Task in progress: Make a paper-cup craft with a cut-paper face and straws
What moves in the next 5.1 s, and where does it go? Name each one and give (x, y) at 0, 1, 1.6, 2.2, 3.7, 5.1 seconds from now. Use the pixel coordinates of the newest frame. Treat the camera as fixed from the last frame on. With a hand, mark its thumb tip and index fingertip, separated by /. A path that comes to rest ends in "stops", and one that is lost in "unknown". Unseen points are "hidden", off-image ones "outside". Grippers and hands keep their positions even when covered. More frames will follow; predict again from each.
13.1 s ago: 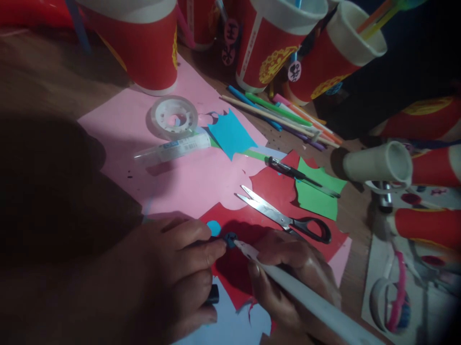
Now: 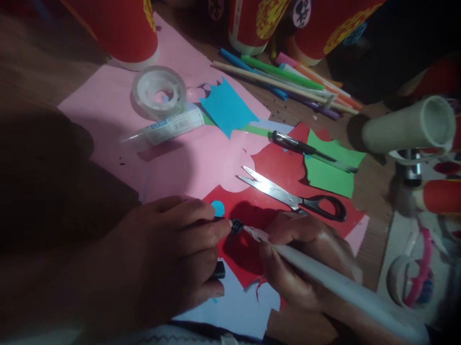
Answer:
white marker pen: (333, 282) (291, 297) (293, 285) (293, 281) (317, 289) (328, 293)
right hand: (264, 243)/(273, 254) (264, 286)/(250, 272) (264, 268)/(252, 258) (261, 258)/(249, 243) (256, 248)/(261, 254) (268, 254)/(270, 267)

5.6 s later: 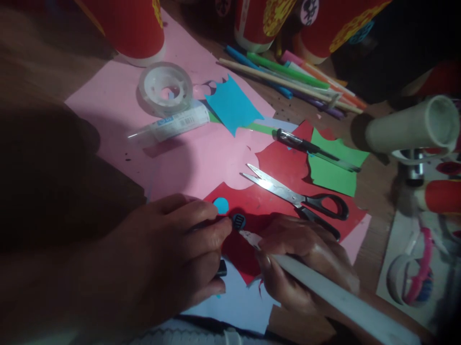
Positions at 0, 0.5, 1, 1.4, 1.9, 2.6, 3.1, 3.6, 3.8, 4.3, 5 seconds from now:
white marker pen: (328, 290) (327, 290) (329, 289) (343, 284) (381, 295) (269, 330) (299, 295) (290, 281) (330, 293) (328, 274) (276, 278)
black marker cap: (220, 268) (221, 268) (220, 269) (219, 268) (217, 270) (197, 253) (207, 253) (204, 260) (201, 266) (206, 262) (210, 269)
small blue paper circle: (239, 221) (239, 221) (238, 221) (238, 222) (238, 219) (238, 219) (240, 214) (241, 202) stops
left hand: (227, 275)/(215, 262) (227, 272)/(215, 260) (230, 270)/(215, 260) (230, 274)/(218, 259) (236, 270)/(210, 263) (198, 251)/(207, 247) (208, 253)/(219, 244) (217, 274)/(206, 253) (215, 278)/(205, 259) (219, 274)/(203, 261) (224, 279)/(207, 259)
right hand: (264, 250)/(269, 262) (265, 251)/(269, 263) (265, 249)/(270, 259) (279, 247)/(289, 261) (311, 240)/(288, 230) outside/(240, 322) (258, 281)/(255, 253) (255, 267)/(255, 244) (299, 332)/(266, 233) (265, 240)/(271, 232) (250, 244)/(238, 232)

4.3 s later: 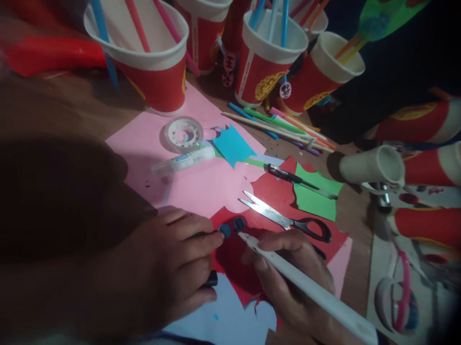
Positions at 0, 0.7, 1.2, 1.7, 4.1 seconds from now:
white marker pen: (306, 286) (269, 293) (307, 277) (295, 282) (299, 290)
black marker cap: (210, 279) (214, 285) (215, 285) stops
right hand: (260, 259)/(263, 251) (248, 263)/(237, 252) (261, 253)/(254, 243) (250, 255)/(254, 257) (249, 255)/(254, 265)

